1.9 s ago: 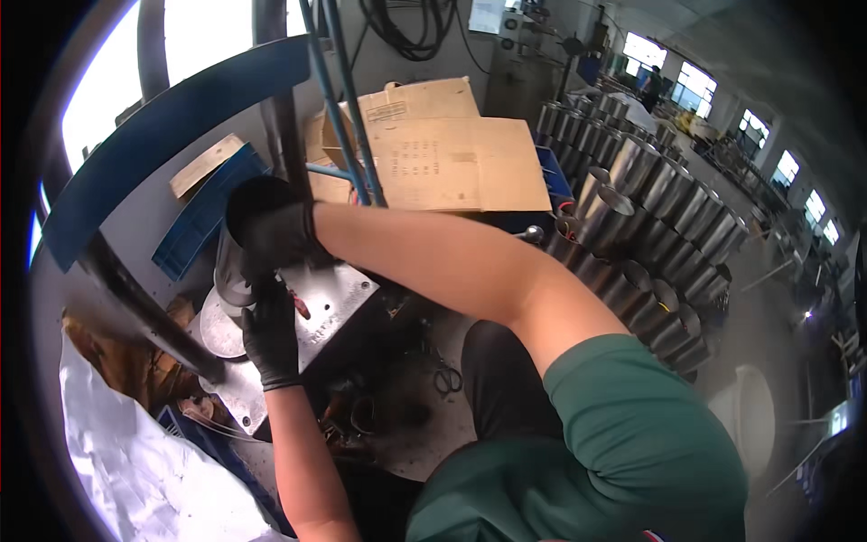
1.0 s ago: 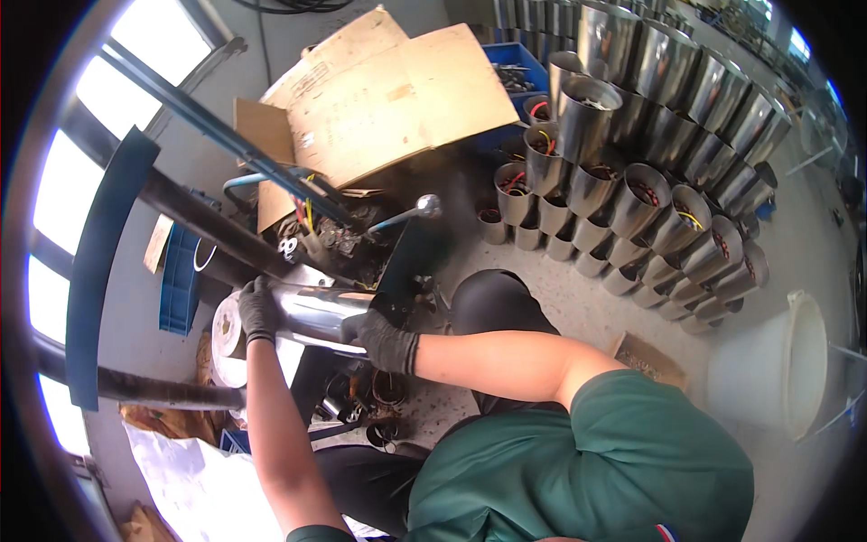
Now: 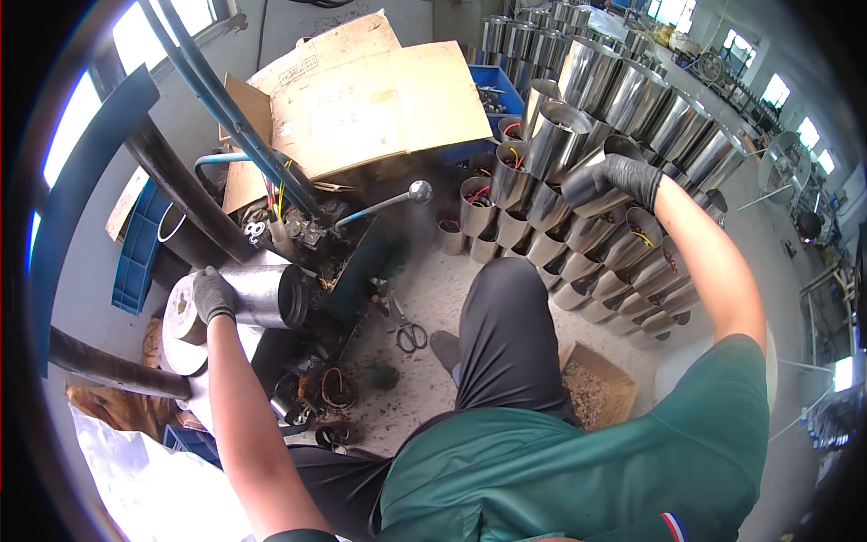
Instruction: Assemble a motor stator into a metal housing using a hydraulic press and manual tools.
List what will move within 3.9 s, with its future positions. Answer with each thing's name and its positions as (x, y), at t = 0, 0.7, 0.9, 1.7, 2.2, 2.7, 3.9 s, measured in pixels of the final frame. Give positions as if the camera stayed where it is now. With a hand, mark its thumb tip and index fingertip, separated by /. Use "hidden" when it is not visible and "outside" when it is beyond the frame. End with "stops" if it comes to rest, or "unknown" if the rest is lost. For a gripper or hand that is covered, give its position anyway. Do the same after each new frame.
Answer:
shiny steel motor housing: (597, 179) (610, 172) (618, 174) hidden hidden hidden hidden
dull gray cylindrical press mandrel: (263, 295) (268, 291) (279, 283) (261, 292) (190, 295) (164, 292) hidden
left hand: (206, 265)/(209, 275) (212, 260)/(214, 269) (220, 274)/(223, 270) (252, 310)/(266, 305) (201, 304)/(215, 285) (195, 296)/(209, 282) (160, 385)/(168, 368)
right hand: (598, 189)/(585, 192) (597, 159)/(600, 158) (604, 150)/(607, 140) (277, 292)/(270, 288) (206, 310)/(194, 280) (172, 270)/(161, 275) (356, 396)/(343, 381)

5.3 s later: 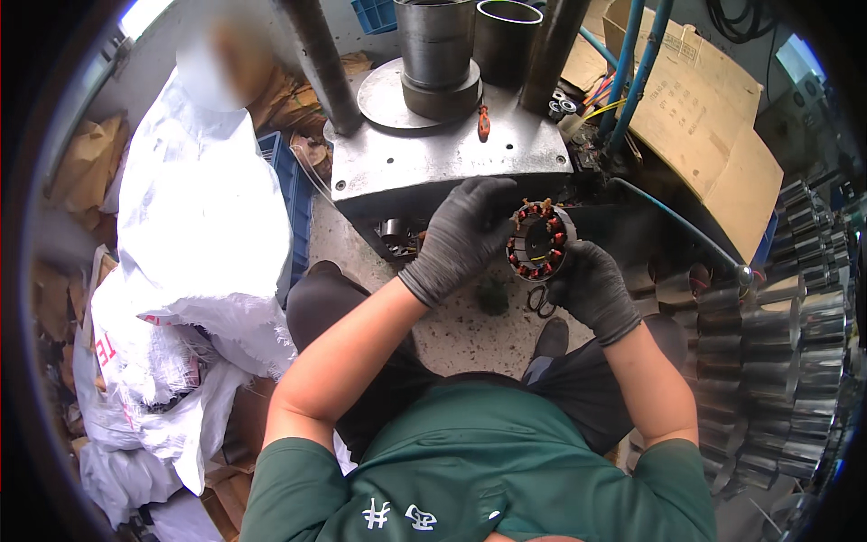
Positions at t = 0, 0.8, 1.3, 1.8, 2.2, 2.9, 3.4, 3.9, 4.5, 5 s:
copper-wound stator with colored leads: (539, 240) (543, 260) (541, 257) (529, 270) (527, 272) (529, 272) (521, 279) (522, 276) (531, 265) (522, 272)
left hand: (511, 223)/(505, 185) (517, 239)/(520, 222) (501, 233)/(503, 223) (521, 248)/(526, 225) (515, 247)/(516, 236) (496, 232)/(494, 227) (517, 255)/(531, 239) (511, 259)/(519, 249) (513, 252)/(517, 237) (520, 257)/(521, 245)
right hand: (570, 241)/(550, 233) (557, 271)/(542, 248) (566, 272)/(550, 266) (546, 284)/(528, 268) (542, 285)/(529, 253) (546, 285)/(536, 273) (530, 291)/(521, 274) (532, 287)/(522, 272) (544, 275)/(537, 272) (535, 281)/(526, 277)

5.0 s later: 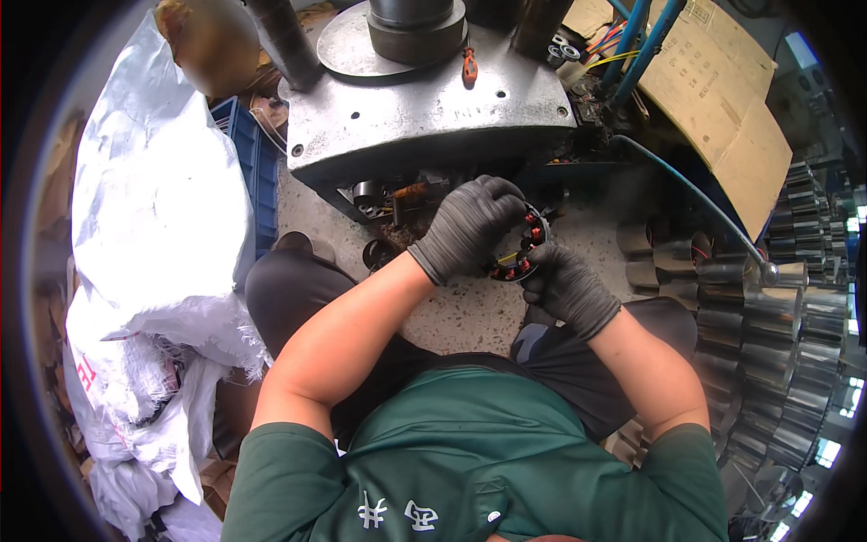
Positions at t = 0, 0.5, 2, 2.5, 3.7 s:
copper-wound stator with colored leads: (518, 244) (517, 243) (525, 220) (510, 229) (549, 200)
left hand: (515, 226)/(516, 212) (511, 208)/(509, 193) (505, 220)/(493, 216) (508, 211)/(495, 176) (523, 241)/(518, 219)
right hand: (533, 255)/(521, 249) (533, 261)/(518, 242) (517, 258)/(519, 236) (505, 267)/(507, 239) (575, 211)/(556, 209)

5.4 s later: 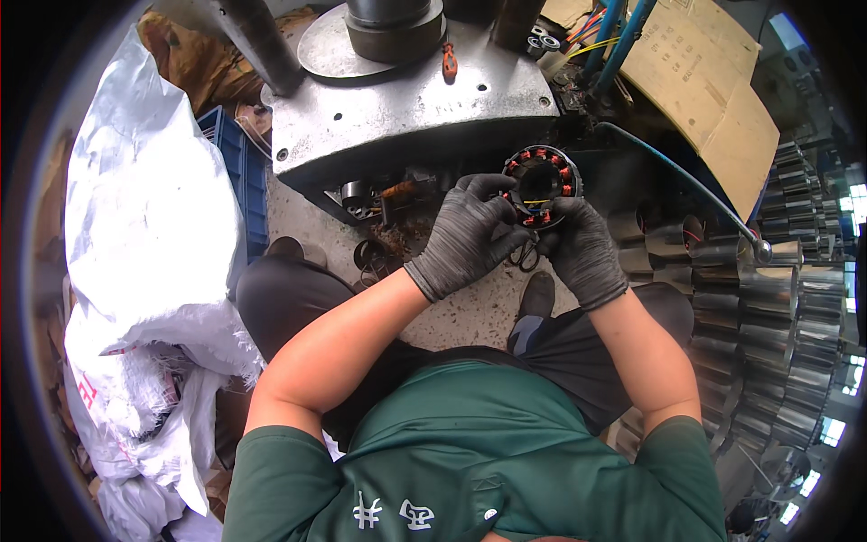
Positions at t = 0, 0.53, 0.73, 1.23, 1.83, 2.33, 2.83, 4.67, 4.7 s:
copper-wound stator with colored leads: (540, 187) (530, 179) (527, 178) (523, 178) (535, 193) (532, 198) (527, 203) (398, 86) (396, 87)
left hand: (516, 233)/(510, 216) (507, 222)/(505, 211) (507, 218)/(510, 201) (508, 229)/(514, 212) (476, 171)/(473, 156) (481, 176)/(477, 171) (482, 175)/(477, 162) (379, 111)/(370, 69) (380, 114)/(366, 66)
right hand: (559, 200)/(542, 191) (544, 203)/(533, 196) (540, 206)/(532, 198) (534, 209)/(524, 204) (563, 215)/(537, 197) (553, 225)/(532, 213) (554, 225)/(532, 208) (446, 83)/(439, 58) (447, 83)/(442, 60)

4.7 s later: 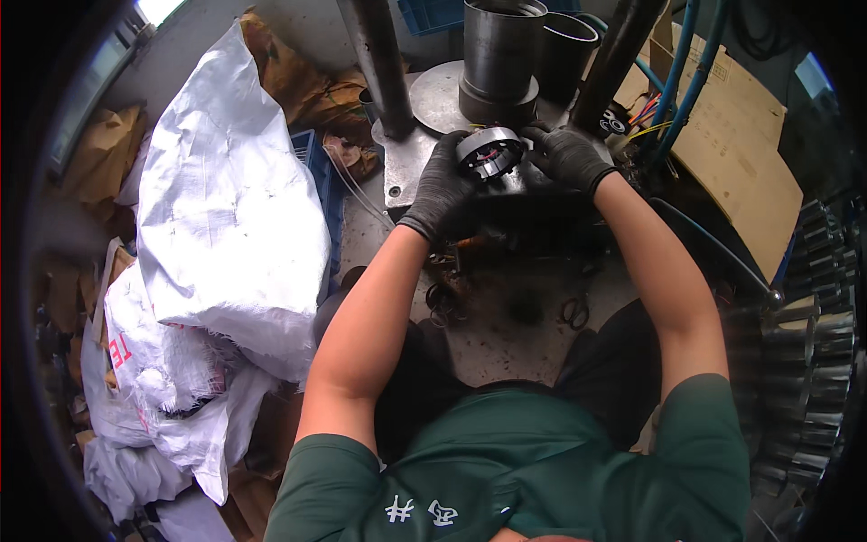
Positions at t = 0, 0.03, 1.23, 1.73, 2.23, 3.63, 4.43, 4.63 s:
orange-handled screwdriver: hidden hidden (558, 198) (561, 205) (530, 218) (524, 229) stops
left hand: (473, 171)/(468, 133) (474, 173)/(465, 130) (514, 193)/(470, 132) (504, 186)/(469, 124) (505, 186)/(461, 126) stops
right hand: (528, 154)/(523, 131) (528, 154)/(524, 132) (552, 209)/(549, 184) (553, 210)/(555, 189) (514, 222)/(518, 201) (514, 229)/(506, 214) stops

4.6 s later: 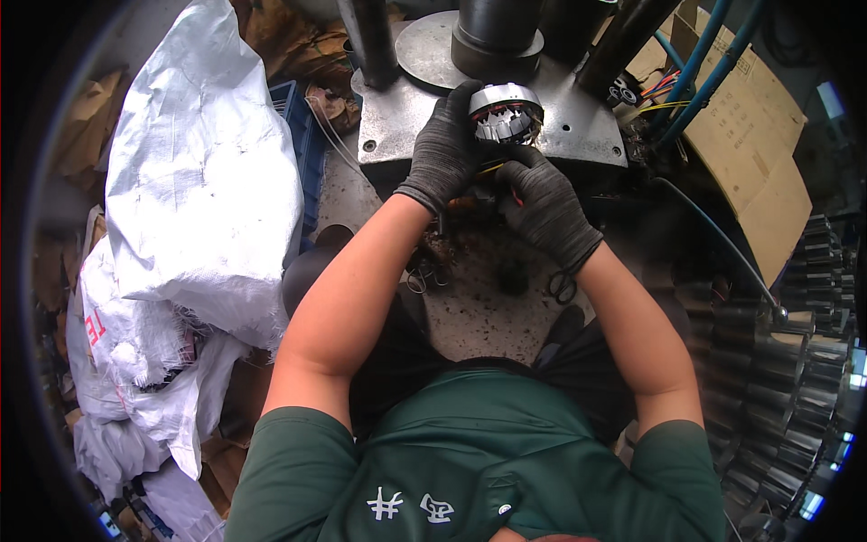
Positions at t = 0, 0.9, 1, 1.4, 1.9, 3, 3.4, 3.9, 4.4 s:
orange-handled screwdriver: (515, 195) (533, 190) (543, 193) (541, 200) (530, 200) (547, 203) stops
right hand: (506, 192)/(499, 172) (522, 193)/(515, 173) (537, 198)/(526, 173) (538, 204)/(522, 181) (518, 197)/(510, 179) (547, 205)/(533, 183) stops

